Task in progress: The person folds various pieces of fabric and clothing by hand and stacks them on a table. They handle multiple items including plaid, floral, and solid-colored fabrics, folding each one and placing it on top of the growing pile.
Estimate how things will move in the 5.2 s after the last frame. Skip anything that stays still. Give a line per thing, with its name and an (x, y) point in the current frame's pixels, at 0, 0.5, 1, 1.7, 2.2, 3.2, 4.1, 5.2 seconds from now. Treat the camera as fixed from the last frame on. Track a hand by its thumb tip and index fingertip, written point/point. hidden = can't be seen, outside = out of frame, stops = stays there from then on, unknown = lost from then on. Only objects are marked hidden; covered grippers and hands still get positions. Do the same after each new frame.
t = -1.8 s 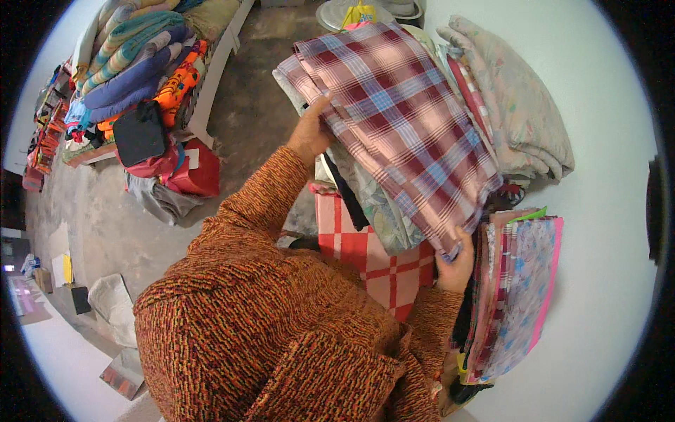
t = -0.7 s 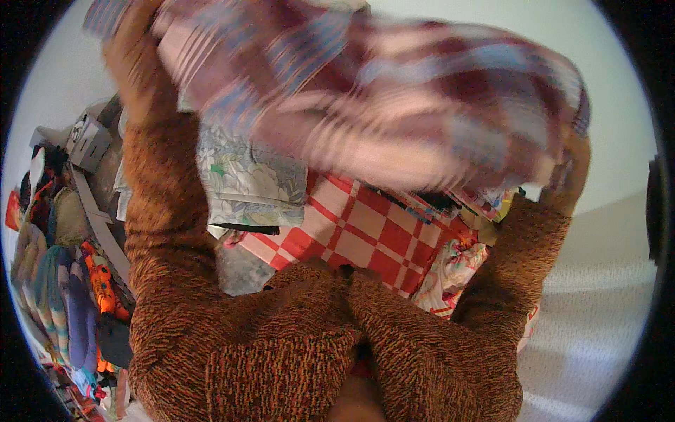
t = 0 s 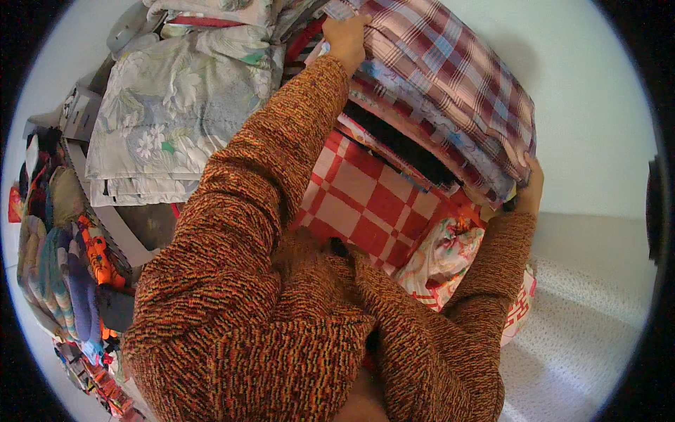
maroon, pink and blue plaid fabric: (459, 74) (444, 70) (439, 68) stops
grey-green floral fabric: (177, 111) (177, 111) (177, 111) (179, 147) (157, 150) (165, 135) (193, 102) (465, 100)
left hand: (363, 30)/(354, 22) (346, 18)/(324, 4) (272, 179)/(267, 169) (223, 197)/(236, 197) (204, 197)/(218, 184) (107, 179)/(96, 167) unknown
right hand: (528, 157)/(523, 149) (523, 156)/(529, 152) (413, 183)/(415, 176) (270, 157)/(271, 152) (241, 106)/(236, 107) (253, 105)/(245, 109) outside (534, 142)/(546, 134)

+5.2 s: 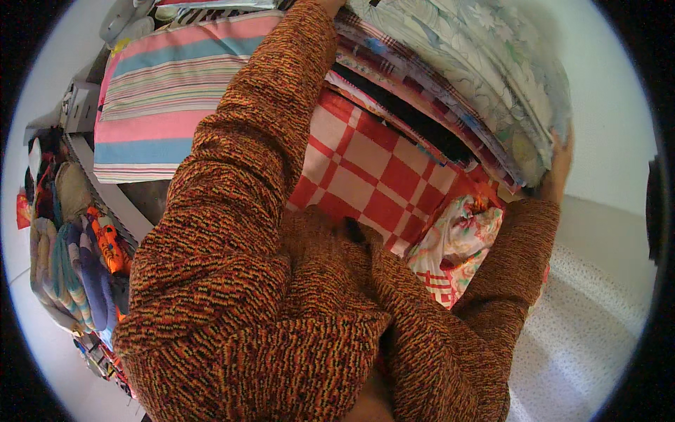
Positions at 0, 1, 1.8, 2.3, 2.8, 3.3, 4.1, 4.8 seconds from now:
grey-green floral fabric: (485, 74) (454, 29) stops
pink and blue striped fabric: (174, 95) (174, 95) (201, 112) (186, 93) (178, 104) (201, 100) (219, 112) (328, 169)
left hand: outside (289, 140)/(289, 135) (253, 198)/(253, 194) (251, 202)/(252, 198) (162, 169)/(178, 155) (123, 155)/(132, 150) (125, 163)/(132, 168) (265, 220)/(263, 212)
right hand: (554, 123)/(565, 115) (415, 155)/(422, 142) (267, 137)/(267, 140) (228, 53)/(220, 63) (232, 74)/(229, 77) (256, 94)/(254, 92) (237, 150)/(255, 114) (382, 228)/(394, 213)

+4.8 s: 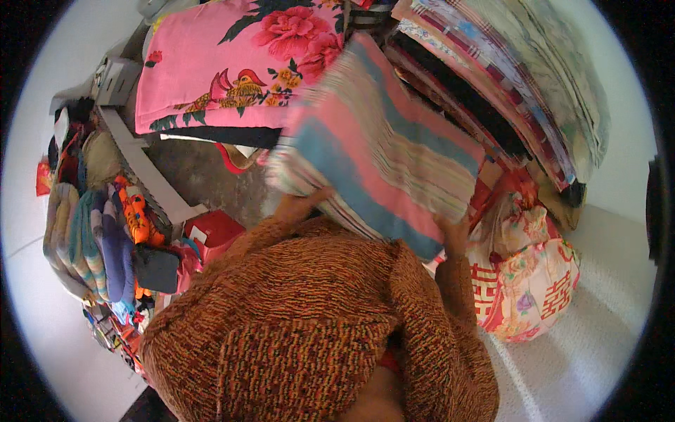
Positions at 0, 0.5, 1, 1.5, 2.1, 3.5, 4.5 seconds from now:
pink and blue striped fabric: (380, 153) (397, 178) (395, 173) stops
pink fabric with flowers and birds: (241, 65) (241, 65) (229, 74) (214, 76) (239, 94) hidden (527, 12)
left hand: (327, 192)/(324, 183) (328, 204)/(325, 206) (304, 163)/(305, 159) (265, 147)/(267, 145) (171, 136)/(190, 126) unknown
right hand: (439, 216)/(450, 203) (442, 224)/(451, 213) (346, 105)/(341, 108) (332, 81)/(323, 92) (363, 104)/(348, 102) unknown

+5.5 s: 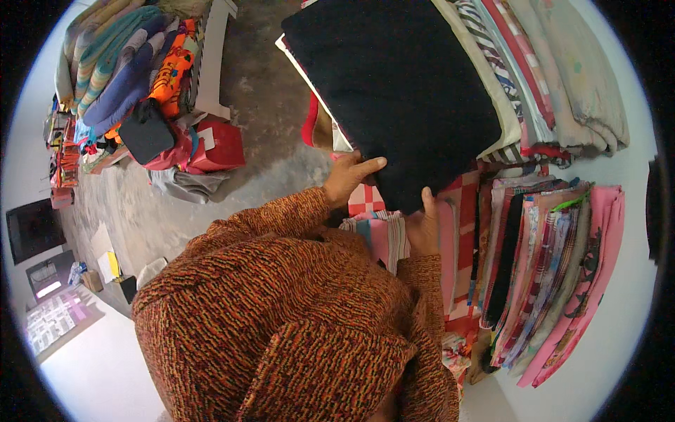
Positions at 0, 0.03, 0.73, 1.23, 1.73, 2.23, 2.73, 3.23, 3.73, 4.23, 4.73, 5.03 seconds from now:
black folded garment: (392, 95) (394, 93) (404, 85) (408, 92) (406, 97) (394, 108) (389, 89) (429, 94) (419, 82) (429, 88) (428, 100) (425, 103)
left hand: (380, 161)/(376, 161) (382, 159)/(379, 160) (415, 146)/(408, 149) (396, 146)/(397, 148) (371, 147)/(380, 155) (375, 145)/(381, 142) (380, 153)/(381, 146) (384, 156)/(382, 149) (381, 157)/(377, 155) (416, 121)/(424, 115) (352, 138)/(360, 134) (331, 159)/(333, 152)
right hand: (428, 189)/(416, 177) (429, 189)/(417, 176) (450, 185)/(458, 169) (483, 161)/(471, 154) (478, 162)/(473, 150) (433, 195)/(453, 189) (393, 166)/(415, 126) (540, 119)/(535, 112) (536, 124)/(533, 111) (524, 123)/(523, 109) stops

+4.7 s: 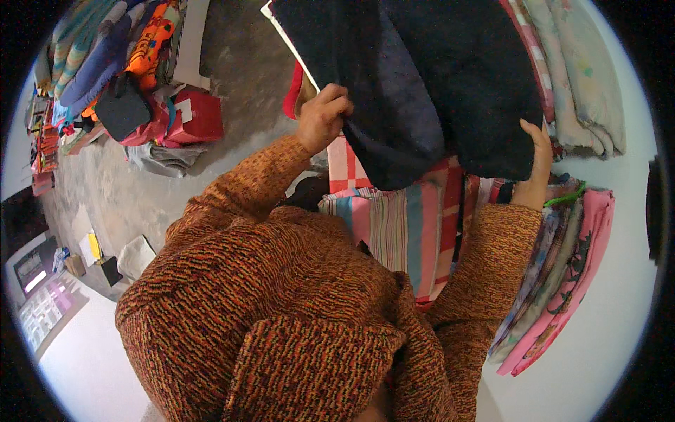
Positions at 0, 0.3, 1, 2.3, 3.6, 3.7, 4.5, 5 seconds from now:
black folded garment: (422, 79) (418, 82) (400, 89) (391, 64) (389, 68) (393, 66) (398, 59) (484, 129)
left hand: (339, 114)/(348, 110) (314, 135)/(317, 128) (281, 162)/(274, 152) (362, 104)/(367, 82) (306, 12)/(312, 13) (304, 15)/(308, 18) (307, 3)/(313, 6) unknown
right hand: (525, 118)/(524, 103) (527, 121)/(526, 108) (529, 123)/(525, 112) (384, 168)/(389, 131) (408, 158)/(423, 149) (403, 156)/(414, 148) (430, 165)/(425, 147) (577, 330)/(592, 290)

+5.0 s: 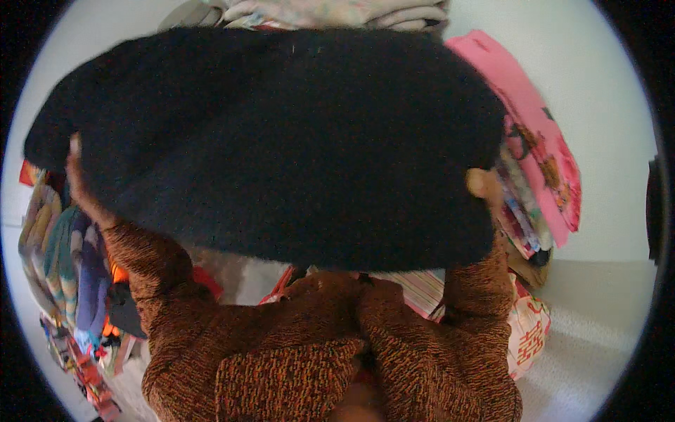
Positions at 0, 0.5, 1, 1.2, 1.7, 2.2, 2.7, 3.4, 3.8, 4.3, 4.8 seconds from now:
pink and blue striped fabric: (417, 290) (417, 290) (417, 290) (417, 290) (417, 290) (417, 290) (403, 255) (391, 263) (392, 263) (435, 275) (590, 334)
black folded garment: (280, 142) hidden (545, 143) (548, 152) (547, 154) (567, 199) stops
left hand: (90, 131)/(105, 107) outside (497, 60)/(490, 60) (486, 37)/(464, 34) (440, 62)/(436, 63) (336, 256)/(333, 253) (330, 268)/(326, 248) (325, 253)/(317, 241) (322, 251)/(313, 240) (370, 283)/(376, 262) (547, 337)/(574, 316)

